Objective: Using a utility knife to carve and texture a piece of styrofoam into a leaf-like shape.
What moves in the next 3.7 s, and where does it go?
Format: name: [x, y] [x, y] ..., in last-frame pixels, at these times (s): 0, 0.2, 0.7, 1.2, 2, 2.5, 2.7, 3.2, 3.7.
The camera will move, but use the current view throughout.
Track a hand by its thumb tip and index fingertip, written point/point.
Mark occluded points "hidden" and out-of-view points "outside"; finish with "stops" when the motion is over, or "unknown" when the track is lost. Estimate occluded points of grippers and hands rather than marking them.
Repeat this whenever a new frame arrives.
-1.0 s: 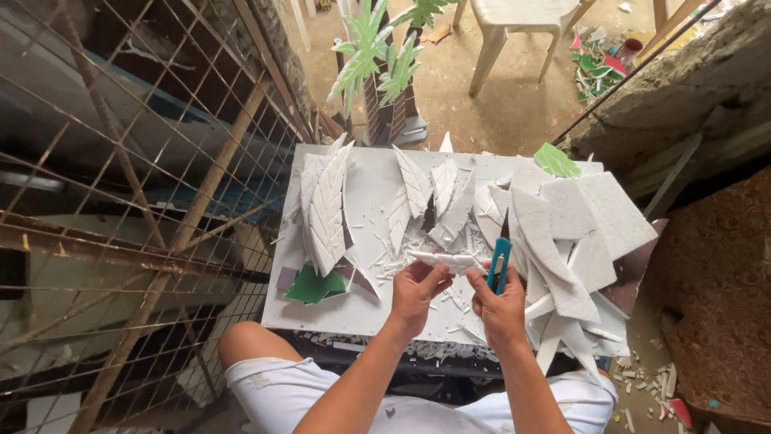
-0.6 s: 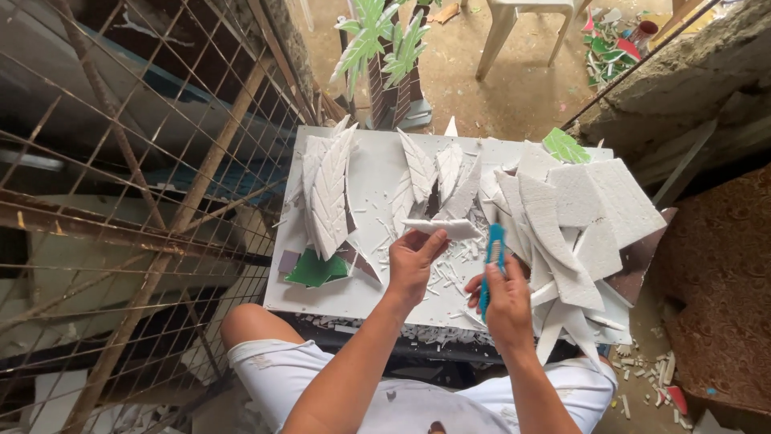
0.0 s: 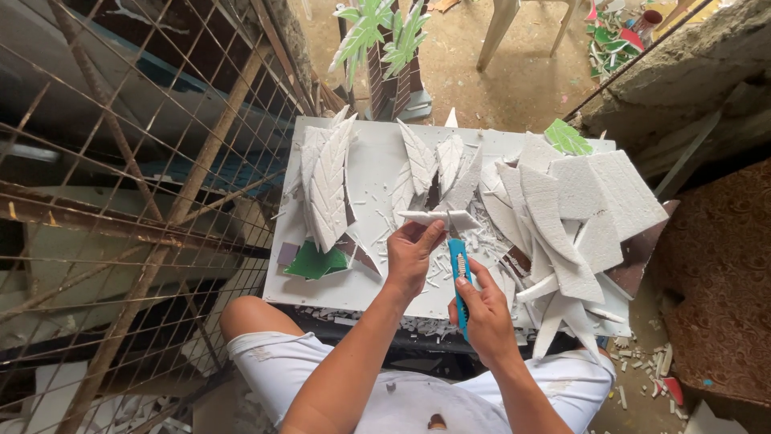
blue utility knife: [459, 270] [459, 270] [458, 272] [457, 270] [482, 261] [463, 208] [503, 199] [459, 270] [454, 274]
small white styrofoam leaf piece: [438, 218] [440, 220] [443, 222] [445, 225] [435, 222] [446, 234] [434, 227] [414, 218] [413, 217]
left hand: [441, 223]/[439, 220] [443, 225]/[443, 222] [446, 226]/[444, 220] [451, 230]/[446, 220] [440, 222]/[433, 219] [453, 235]/[453, 222] [448, 238]/[437, 215] [439, 222]/[423, 210] [439, 221]/[425, 212]
right hand: [460, 279]/[453, 260] [460, 276]/[453, 257] [460, 275]/[451, 260] [459, 270]/[452, 252] [482, 262]/[480, 245] [445, 225]/[450, 230] [486, 208]/[487, 210] [462, 270]/[459, 251] [458, 271]/[454, 253]

